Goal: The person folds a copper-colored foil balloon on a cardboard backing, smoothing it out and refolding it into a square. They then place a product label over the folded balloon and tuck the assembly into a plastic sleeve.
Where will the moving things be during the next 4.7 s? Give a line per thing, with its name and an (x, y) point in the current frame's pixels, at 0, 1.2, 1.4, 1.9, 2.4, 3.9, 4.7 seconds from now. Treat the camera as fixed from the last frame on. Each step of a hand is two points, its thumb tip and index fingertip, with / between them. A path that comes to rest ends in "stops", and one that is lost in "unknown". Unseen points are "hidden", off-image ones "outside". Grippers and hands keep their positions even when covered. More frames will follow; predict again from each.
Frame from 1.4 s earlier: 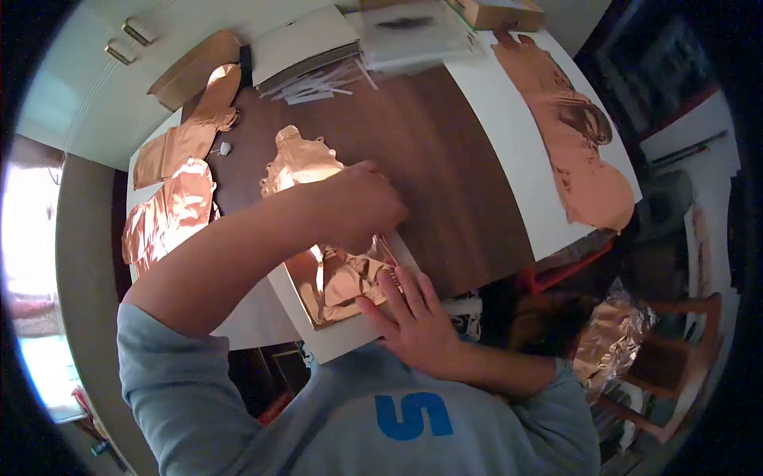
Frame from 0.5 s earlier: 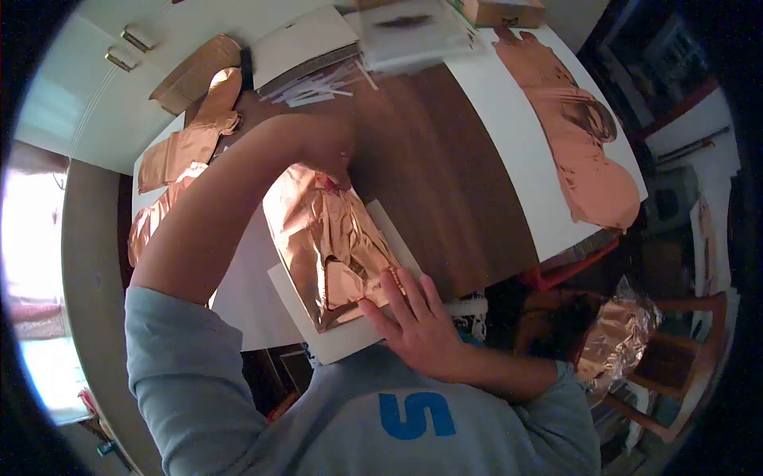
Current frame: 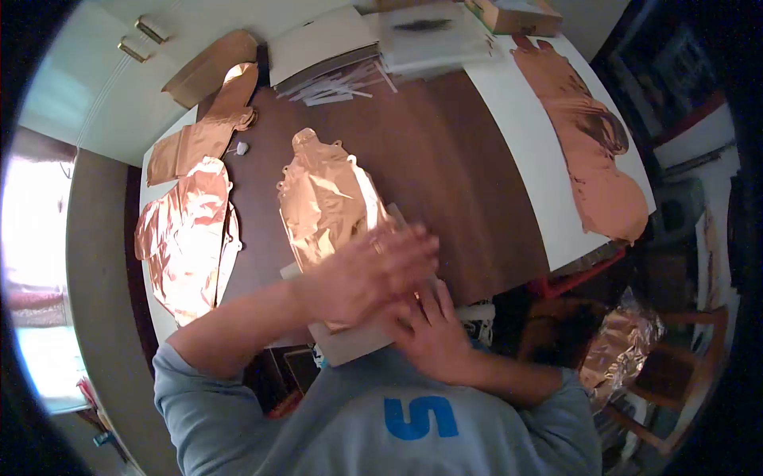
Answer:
copper foil balloon: (337, 232) (341, 244) (337, 248) (325, 252) (324, 254) (322, 307) (355, 341)
cardboard backing card: (358, 292) (358, 292) (358, 292) (358, 292) (358, 292) (365, 350) (383, 375)
left hand: (402, 300)/(420, 254) (373, 230)/(359, 220) (367, 232)/(353, 221) (364, 240)/(373, 201) (370, 258)/(357, 202) (310, 337)/(281, 292) (318, 369)/(276, 317)
right hand: (398, 334)/(382, 307) (403, 332)/(380, 302) (406, 329)/(379, 305) (404, 335)/(377, 303) (405, 332)/(374, 303) (392, 397)/(375, 374) (408, 328)/(404, 296)

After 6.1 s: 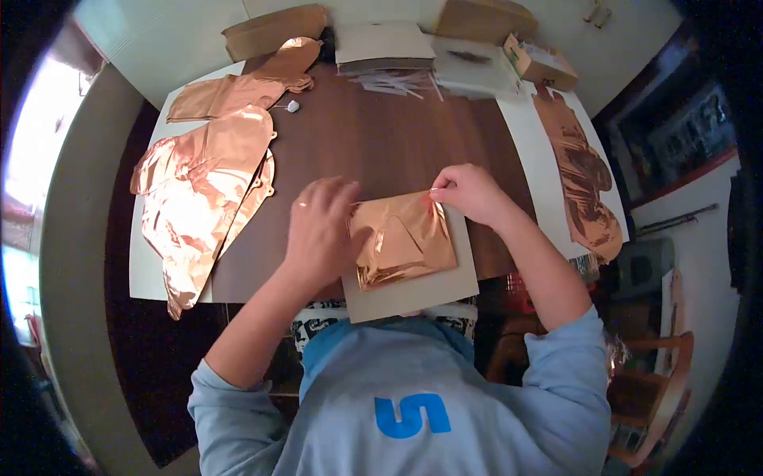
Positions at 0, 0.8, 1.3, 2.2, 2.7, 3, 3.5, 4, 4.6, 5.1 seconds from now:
copper foil balloon: (399, 240) (406, 249) (403, 291) (388, 312) (388, 311) (395, 305) (397, 294) (397, 242) (384, 244) (376, 239)
cardboard backing card: (405, 262) (406, 267) (405, 302) (394, 317) (401, 310) (398, 312) (403, 301) (401, 253) (383, 251) (383, 251)
left hand: (366, 225)/(354, 186) (400, 282)/(388, 214) (395, 311)/(387, 250) (406, 279)/(394, 259) (391, 258)/(388, 251) (368, 277)/(363, 263) (372, 255)/(367, 266) (373, 201)/(353, 183) (365, 250)/(365, 211) (330, 239)/(324, 204)
right hand: (433, 195)/(438, 193) (473, 309)/(482, 311) (442, 318)/(435, 314) (440, 339)/(437, 327) (443, 334)/(437, 320) (445, 330)/(442, 318) (447, 324)/(442, 305) (440, 262)/(455, 229) (392, 255)/(394, 205) (369, 246)/(368, 192)

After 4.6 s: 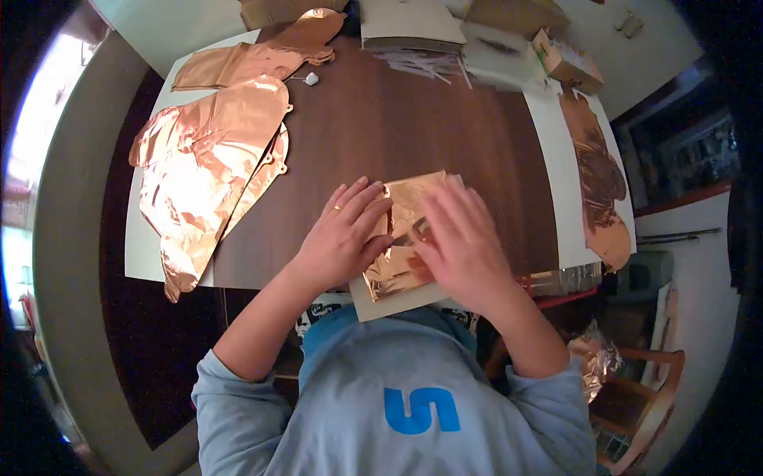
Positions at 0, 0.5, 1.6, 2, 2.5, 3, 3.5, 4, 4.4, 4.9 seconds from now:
copper foil balloon: (408, 236) (397, 229) (400, 279) (417, 319) (420, 319) (425, 295) (422, 303) (435, 329) (428, 380) (413, 249)
cardboard backing card: (411, 248) (411, 248) (403, 299) (411, 329) (418, 330) (427, 333) (431, 342) (435, 361) (429, 383) (420, 263)
left hand: (384, 240)/(388, 199) (347, 226)/(343, 188) (351, 277)/(310, 221) (366, 310)/(319, 232) (362, 315)/(327, 251) (378, 304)/(347, 243) (370, 313)/(366, 294) (376, 354)/(374, 327) (367, 386)/(364, 374) (368, 219)/(340, 199)
right hand: (416, 249)/(424, 196) (388, 235)/(393, 178) (431, 326)/(425, 307) (488, 322)/(522, 250) (476, 311)/(477, 292) (471, 290)/(462, 277) (476, 292)/(473, 271) (494, 335)/(488, 313) (499, 366)/(496, 358) (456, 207)/(459, 205)

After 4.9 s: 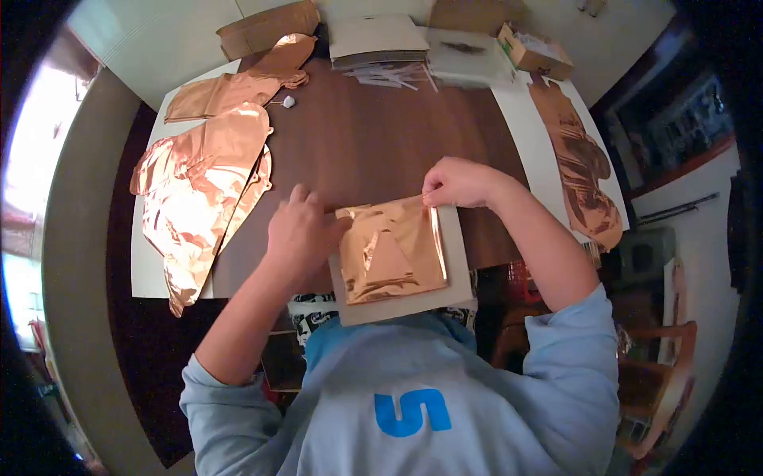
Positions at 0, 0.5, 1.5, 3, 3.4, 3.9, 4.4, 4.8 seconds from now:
copper foil balloon: (391, 248) (396, 240) (398, 246) (391, 251) (394, 242) (388, 239) (384, 234) (385, 233)
cardboard backing card: (397, 259) (398, 251) (395, 255) (398, 262) (399, 257) (390, 251) (538, 196) (386, 214)
left hand: (345, 223)/(320, 207) (410, 269)/(397, 209) (394, 264)/(388, 209) (367, 210)/(360, 204) (413, 253)/(391, 199) stops
right hand: (428, 204)/(432, 202) (436, 195)/(442, 168) (462, 281)/(461, 282) (416, 287)/(418, 274) (415, 283)/(413, 274) (458, 273)/(450, 277) (585, 235)/(580, 232) (456, 230)/(465, 238)

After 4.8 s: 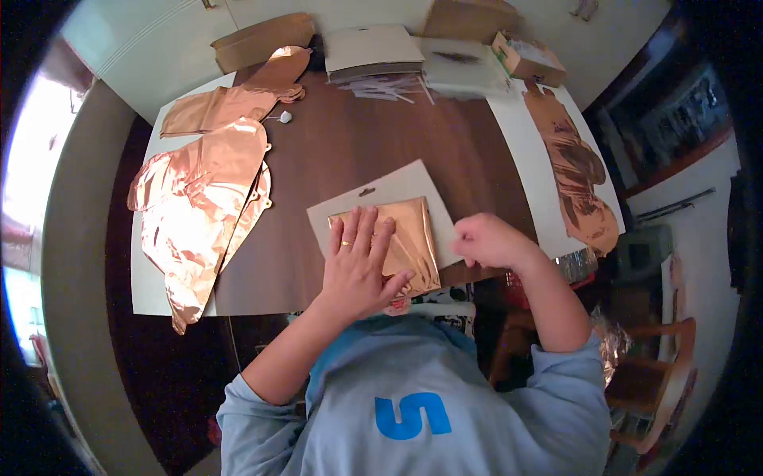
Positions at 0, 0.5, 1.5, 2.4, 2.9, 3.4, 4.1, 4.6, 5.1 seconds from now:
copper foil balloon: (386, 250) (380, 243) (379, 244) (387, 243) (384, 242) (383, 245) (383, 245) (384, 237) (384, 232)
cardboard backing card: (385, 228) (368, 240) stops
left hand: (409, 271)/(387, 218) (342, 225)/(332, 196) (325, 236)/(311, 212) (354, 249)/(339, 206) (342, 242)/(330, 206) (321, 232)/(317, 207) (354, 310)/(337, 284) (363, 302)/(349, 280) (349, 222)/(357, 210)
right hand: (455, 244)/(464, 251) (407, 220)/(407, 196) (379, 226)/(361, 200) (388, 224)/(378, 194) (448, 200)/(437, 187) (468, 220)/(459, 216) (436, 283)/(452, 267) (426, 290)/(438, 241) (431, 205)/(418, 205)

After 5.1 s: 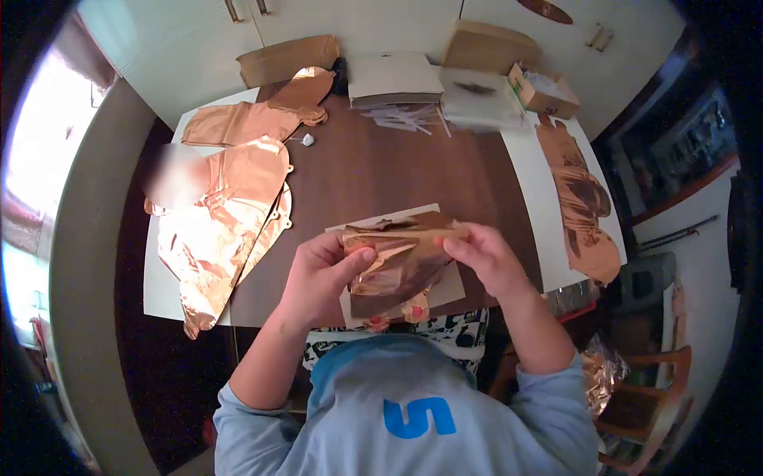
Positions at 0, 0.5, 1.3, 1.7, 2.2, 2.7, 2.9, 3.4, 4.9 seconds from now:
copper foil balloon: (399, 262) (405, 281) (405, 250) (391, 252) (399, 267) (468, 177) (407, 179) (423, 229) (414, 230)
left hand: (370, 252)/(376, 241) (353, 212)/(374, 205) (366, 317)/(355, 284) (365, 309)/(352, 278) (372, 312)/(353, 273) (363, 306)/(353, 270) (375, 298)/(365, 264) (362, 278)/(350, 244) (408, 289)/(400, 257)
right hand: (445, 241)/(432, 239) (437, 252)/(423, 256) (435, 271)/(431, 277) (431, 274)/(424, 281) (418, 298)/(415, 295) (491, 226)/(492, 221) (421, 247)/(423, 243) (459, 231)/(457, 204) (432, 215)/(421, 209)

